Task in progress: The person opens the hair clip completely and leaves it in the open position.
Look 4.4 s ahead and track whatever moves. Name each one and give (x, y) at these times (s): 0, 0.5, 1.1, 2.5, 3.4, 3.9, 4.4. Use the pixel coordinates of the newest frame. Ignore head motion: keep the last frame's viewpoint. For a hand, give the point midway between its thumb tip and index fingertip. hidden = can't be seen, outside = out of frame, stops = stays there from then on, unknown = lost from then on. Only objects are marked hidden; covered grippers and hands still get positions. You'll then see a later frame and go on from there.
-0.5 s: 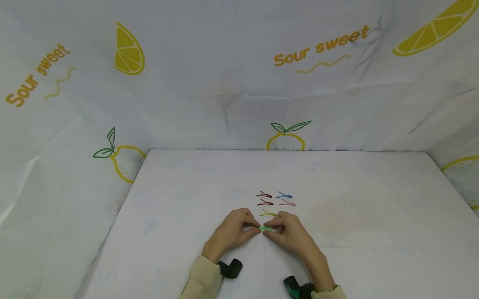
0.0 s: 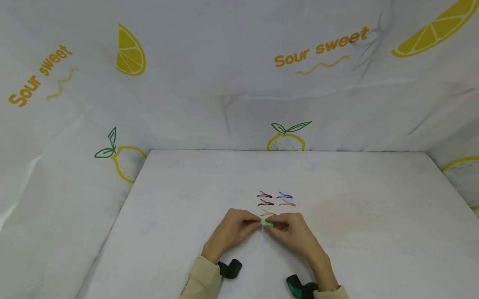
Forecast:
green hair clip: (266, 223) (266, 219) (267, 218) (270, 219) (271, 217) (270, 213) (279, 211)
left hand: (268, 225) (268, 222) (269, 221) (271, 220) (270, 218) (272, 216) (281, 217)
right hand: (270, 227) (270, 223) (271, 220) (274, 221) (274, 217) (281, 216) (291, 216)

